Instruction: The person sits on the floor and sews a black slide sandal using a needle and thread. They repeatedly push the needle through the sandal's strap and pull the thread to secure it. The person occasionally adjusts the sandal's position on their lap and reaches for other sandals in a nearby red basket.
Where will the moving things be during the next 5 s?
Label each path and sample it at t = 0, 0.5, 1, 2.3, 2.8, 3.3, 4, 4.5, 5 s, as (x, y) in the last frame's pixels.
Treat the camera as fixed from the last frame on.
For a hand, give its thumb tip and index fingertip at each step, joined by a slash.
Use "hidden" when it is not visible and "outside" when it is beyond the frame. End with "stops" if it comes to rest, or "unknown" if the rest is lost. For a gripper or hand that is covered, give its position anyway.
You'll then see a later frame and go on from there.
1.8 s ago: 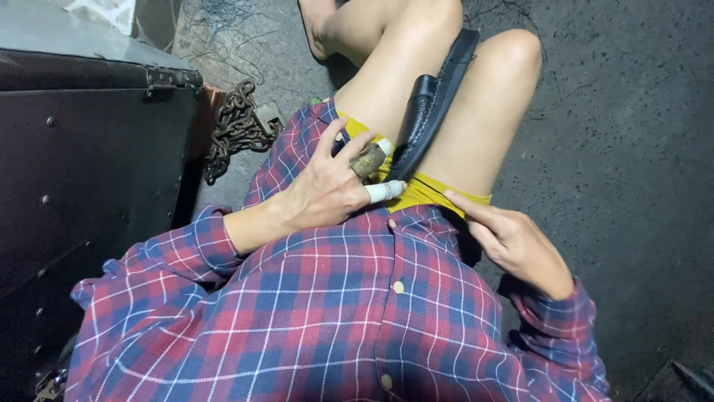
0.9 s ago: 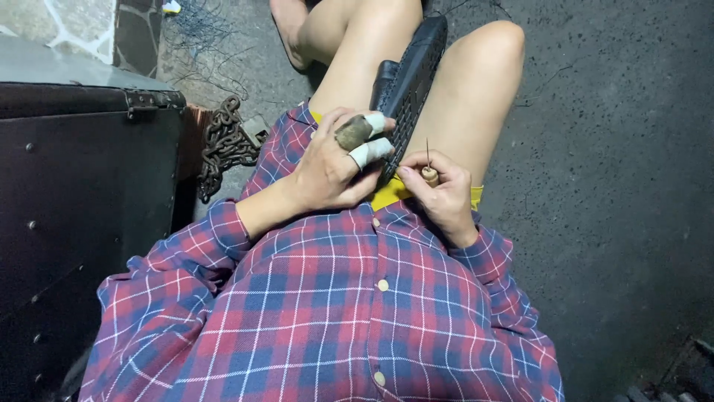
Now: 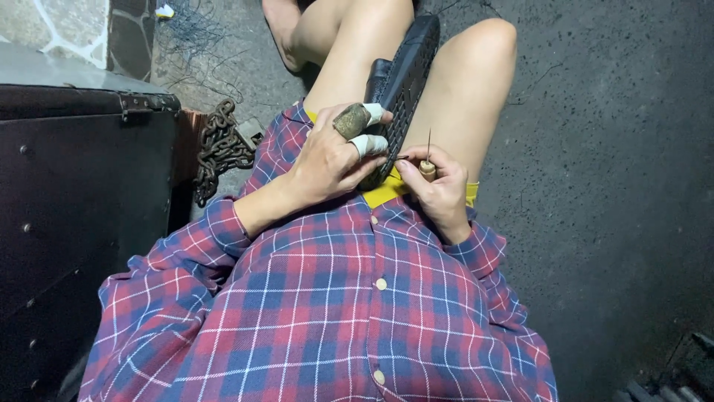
black slide sandal: (404, 94) (403, 95) (404, 94) (401, 96) (403, 92) (389, 97) (391, 92) (403, 97) (431, 102)
wooden-handled sewing awl: (427, 166) (423, 164) (426, 165) (421, 172) (409, 152) (642, 257) (413, 170) (431, 177) (446, 183)
black sewing thread: (396, 156) (393, 154) (394, 154) (402, 153) (449, 170) (485, 183) (466, 140) (449, 100) (478, 99)
left hand: (387, 156)/(391, 144) (390, 157)/(392, 143) (391, 155)/(393, 144) (388, 145)/(390, 138) (387, 160)/(394, 127) (367, 153)/(367, 107) (383, 168)/(367, 88) (394, 171)/(389, 107) (413, 161)/(437, 122)
right hand: (397, 163)/(401, 155) (396, 160)/(397, 154) (399, 156)/(399, 150) (406, 167)/(402, 158) (395, 152)/(391, 127) (691, 262)/(688, 254) (401, 177)/(404, 181) (443, 150)/(440, 169) (412, 181)/(470, 136)

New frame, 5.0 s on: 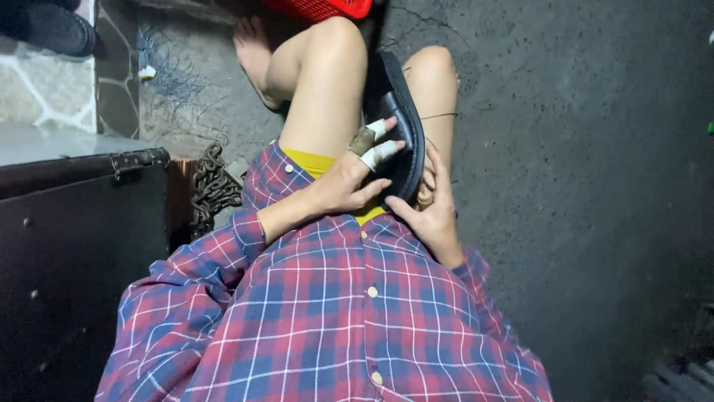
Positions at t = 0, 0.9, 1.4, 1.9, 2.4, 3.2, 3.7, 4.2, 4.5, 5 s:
black slide sandal: (398, 123) (435, 31) outside outside outside outside outside outside outside outside
wooden-handled sewing awl: (424, 194) (529, 2) (479, 10) outside (429, 7) (426, 7) (426, 6) outside outside outside
left hand: (390, 179)/(405, 141) (403, 0)/outside outside outside outside outside outside outside outside outside
right hand: (393, 197)/(439, 148) outside outside outside (399, 1)/outside (396, 4)/outside (397, 1)/outside outside outside outside

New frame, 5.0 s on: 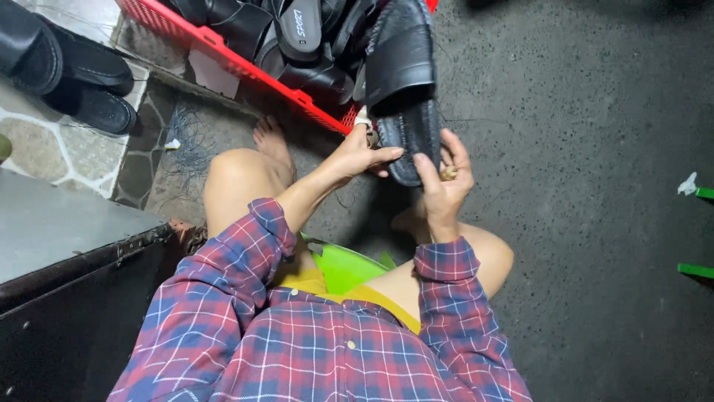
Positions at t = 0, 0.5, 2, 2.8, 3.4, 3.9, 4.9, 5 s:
black slide sandal: (403, 87) (585, 142) (411, 301) (379, 281) (383, 280) (382, 263) stops
wooden-handled sewing awl: (448, 173) (562, 261) (464, 321) (422, 243) (433, 284) (422, 277) (401, 265) (401, 265)
left hand: (405, 148)/(384, 119) (297, 216)/(289, 204) (383, 327)/(373, 316) (347, 310)/(353, 300) (405, 258)/(418, 227) (400, 252)/(414, 224) (401, 253)/(417, 218) (402, 254)/(418, 217)
right hand: (419, 155)/(448, 131) (539, 219)/(581, 212) (428, 297)/(448, 285) (391, 236)/(397, 229) (423, 286)/(426, 257) (414, 293)/(405, 268) stops

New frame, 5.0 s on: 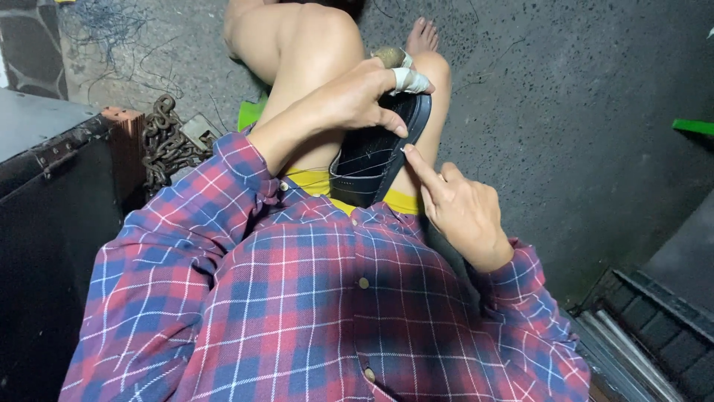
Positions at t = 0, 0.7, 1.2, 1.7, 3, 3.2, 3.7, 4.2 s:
black slide sandal: (379, 153) (382, 149) (382, 149) (387, 136) (386, 141) stops
wooden-handled sewing awl: (405, 151) hidden hidden hidden (390, 150) (438, 176) (435, 187) (411, 183)
black sewing thread: (312, 179) (312, 179) (312, 179) (227, 188) (387, 164) (410, 160) (409, 166) (244, 184)
left hand: (405, 137)/(427, 86) (409, 140)/(433, 86) (408, 139)/(431, 86) (397, 161)/(362, 150) (377, 155)/(377, 128) (378, 142)/(389, 116) (372, 162)/(366, 163) (382, 163)/(367, 173)
right hand: (424, 181)/(408, 149) (428, 175)/(409, 150) (421, 168)/(405, 147) (409, 171)/(399, 158) (425, 175)/(400, 153) (477, 206)/(448, 175) (407, 182)/(408, 177) (412, 188)/(406, 176)

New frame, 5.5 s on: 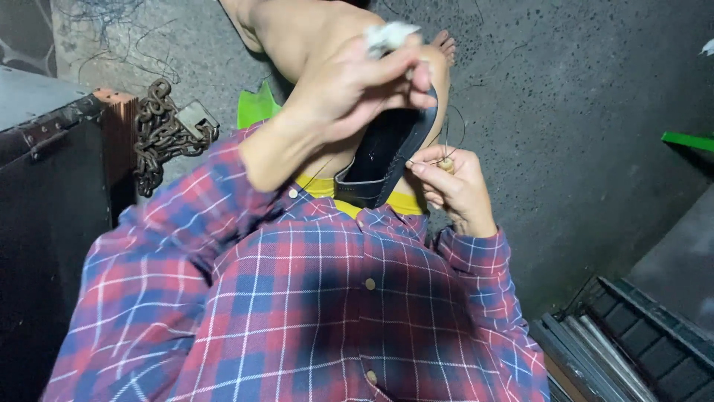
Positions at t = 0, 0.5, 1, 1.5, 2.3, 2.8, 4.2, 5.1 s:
wooden-handled sewing awl: (445, 164) (442, 162) (510, 177) (469, 165) (415, 148) hidden (399, 145) (454, 191)
black sewing thread: (452, 123) (436, 144) (334, 92) (340, 123) hidden hidden (293, 108) (322, 110)
left hand: (420, 58)/(423, 61) (470, 8)/(457, 25) (261, 40)/(255, 21) (387, 81)/(394, 57) (426, 133)/(411, 88) (420, 126)/(408, 84) (385, 147)/(370, 141) (382, 169)/(376, 164)
right hand: (412, 165)/(411, 167) (409, 160)/(412, 166) (504, 183)/(490, 151) (431, 180)/(416, 154) (432, 176)/(417, 147) (427, 160)/(413, 144) (415, 166)/(406, 151) (425, 180)/(430, 170)

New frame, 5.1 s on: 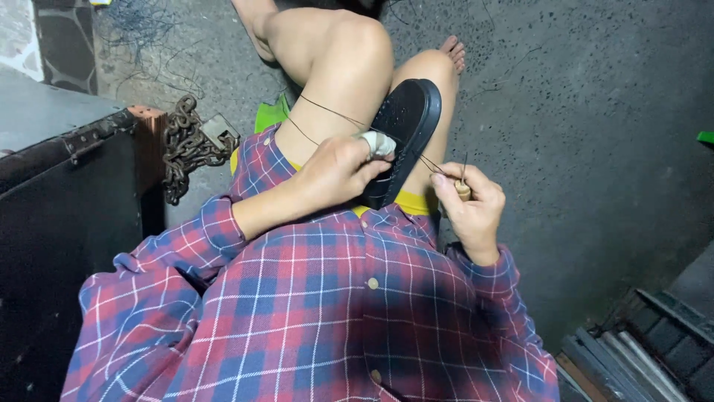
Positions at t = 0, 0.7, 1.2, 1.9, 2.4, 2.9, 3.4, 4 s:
wooden-handled sewing awl: (462, 188) (413, 173) (427, 167) (447, 158) (449, 158) (503, 177) (460, 162) (415, 146)
black sewing thread: (329, 112) (327, 110) (439, 170) (464, 132) (457, 128) (361, 126) (342, 114) (373, 131)
left hand: (388, 167)/(383, 163) (387, 150)/(385, 156) (389, 135)/(400, 124) (411, 78)/(406, 91) (465, 3)/(453, 18) (284, 107)/(297, 103) (252, 28)/(262, 2) (418, 126)/(434, 86)
right hand: (433, 178)/(437, 168) (426, 186)/(419, 175) unknown

